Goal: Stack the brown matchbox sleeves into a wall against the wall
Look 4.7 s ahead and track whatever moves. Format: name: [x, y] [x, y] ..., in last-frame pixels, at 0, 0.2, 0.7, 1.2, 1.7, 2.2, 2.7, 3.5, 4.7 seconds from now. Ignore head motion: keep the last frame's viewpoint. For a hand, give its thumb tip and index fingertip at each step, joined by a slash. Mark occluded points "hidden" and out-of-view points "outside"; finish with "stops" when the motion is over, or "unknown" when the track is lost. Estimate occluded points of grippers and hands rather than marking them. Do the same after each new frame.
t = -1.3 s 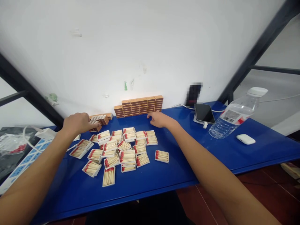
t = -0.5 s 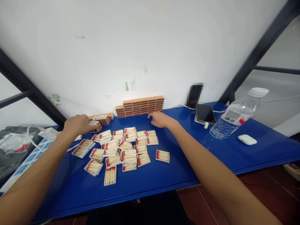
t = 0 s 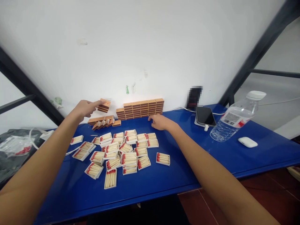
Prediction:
small stack of brown matchbox sleeves: [104, 106] [113, 103] [118, 105] stops
left hand: [104, 105]/[95, 111] [113, 99]/[109, 106] [117, 101]/[114, 110] [119, 99]/[113, 111] [118, 99]/[111, 109] [119, 100]/[114, 113] [124, 109]/[115, 117] [121, 109]/[115, 115] [120, 106]/[114, 110]
right hand: [153, 124]/[149, 121] [153, 124]/[149, 121] [153, 124]/[148, 121] [153, 124]/[148, 121] [153, 124]/[148, 120] [153, 124]/[148, 120] [152, 124]/[148, 120] [152, 124]/[149, 120] [139, 108]/[138, 109]

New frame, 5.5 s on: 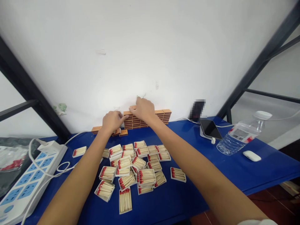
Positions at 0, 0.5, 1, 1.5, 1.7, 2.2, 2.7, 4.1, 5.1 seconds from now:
brown matchbox sleeve: hidden hidden [118, 131] [115, 132] [114, 132] [112, 134] [108, 135] [153, 112] [152, 111]
brown matchbox sleeve: hidden hidden hidden hidden hidden hidden hidden [105, 130] [113, 125]
left hand: [129, 115]/[121, 119] [128, 117]/[121, 120] [118, 121]/[114, 119] [102, 145]/[101, 134] [104, 144]/[102, 136] [104, 144]/[104, 138] [99, 144]/[100, 138] [103, 140]/[99, 136] [110, 134]/[107, 132]
right hand: [131, 108]/[136, 105] [137, 115]/[139, 111] [130, 122]/[131, 120] [118, 137]/[118, 130] [116, 137]/[117, 130] [112, 140]/[115, 130] [111, 141]/[113, 133] [152, 114]/[154, 111] [130, 138]/[128, 132]

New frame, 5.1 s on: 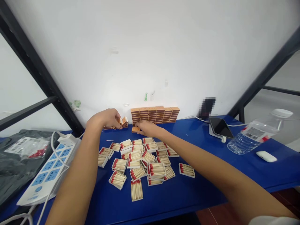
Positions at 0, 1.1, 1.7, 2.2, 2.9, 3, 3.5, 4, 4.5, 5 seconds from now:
brown matchbox sleeve: [135, 129] hidden [180, 106] [177, 107] stops
brown matchbox sleeve: [124, 121] [139, 119] [123, 107] [128, 113] [134, 121] [134, 123] [137, 129] stops
left hand: [121, 129]/[118, 127] [140, 126]/[136, 125] [129, 114]/[124, 107] unknown
right hand: [138, 134]/[136, 128] [144, 120]/[142, 115] [178, 106]/[183, 104] [175, 111]/[180, 105] [173, 105]/[179, 105] [174, 105]/[179, 105] [173, 107]/[178, 106] [159, 109]/[171, 101] [154, 110]/[165, 103] [170, 112]/[183, 104]

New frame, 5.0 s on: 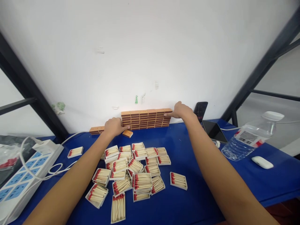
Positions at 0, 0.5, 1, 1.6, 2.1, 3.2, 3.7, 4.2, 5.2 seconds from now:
brown matchbox sleeve: [128, 133] [128, 133] [128, 133] [128, 133] [128, 133] [114, 135] [118, 128] [119, 131] [119, 131]
brown matchbox sleeve: hidden hidden hidden hidden hidden hidden hidden [107, 131] [118, 126]
left hand: [130, 126]/[120, 127] [126, 129]/[119, 130] [114, 134]/[116, 128] [114, 135]/[117, 131] [110, 136]/[112, 132] [112, 139]/[115, 135] [118, 130]/[119, 126] [106, 136]/[108, 130] [120, 131]/[120, 125]
right hand: [162, 116]/[176, 107] [161, 120]/[170, 118] [168, 118]/[176, 118] [168, 115]/[175, 115] [167, 116]/[174, 115] stops

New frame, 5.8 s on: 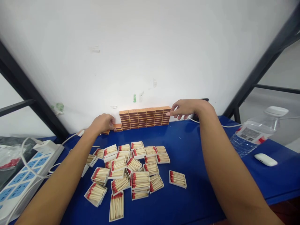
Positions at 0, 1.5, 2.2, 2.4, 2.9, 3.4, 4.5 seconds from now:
brown matchbox sleeve: [106, 132] [131, 128] [143, 128] [149, 132] [152, 135] stops
white tray of matches: hidden hidden [110, 129] [107, 137] [108, 140] stops
brown matchbox sleeve: hidden hidden hidden hidden hidden [98, 131] [133, 133]
left hand: [115, 130]/[112, 126] [131, 132]/[131, 125] [115, 134]/[113, 129] [110, 142]/[108, 138] [97, 136]/[103, 129] [96, 134]/[98, 128] [132, 139]/[132, 129]
right hand: [164, 117]/[172, 116] [131, 129]/[136, 126] [144, 128]/[146, 126] [152, 130]/[152, 127] [156, 128]/[158, 129] [156, 128]/[158, 130] [136, 132]/[140, 134]

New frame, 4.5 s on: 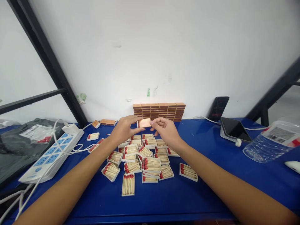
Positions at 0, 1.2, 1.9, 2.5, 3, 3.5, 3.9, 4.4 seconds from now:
brown matchbox sleeve: [146, 122] [158, 120] [163, 125] stops
white tray of matches: [139, 124] [125, 119] [108, 129] stops
brown matchbox sleeve: [96, 124] hidden hidden [96, 124] [99, 126] [143, 122] [146, 124] [156, 120]
left hand: [144, 129]/[144, 119] [125, 124]/[124, 118] [107, 129]/[107, 125] [98, 129]/[100, 122] [97, 129]/[99, 122] [145, 126]/[146, 116] [146, 129]/[145, 118] [139, 126]/[139, 120]
right hand: [149, 121]/[152, 124] [159, 124]/[158, 118] [164, 131]/[161, 122] [165, 132]/[162, 123] [165, 131]/[163, 122] [149, 120]/[151, 120] [147, 123]/[148, 124] [156, 117]/[159, 121]

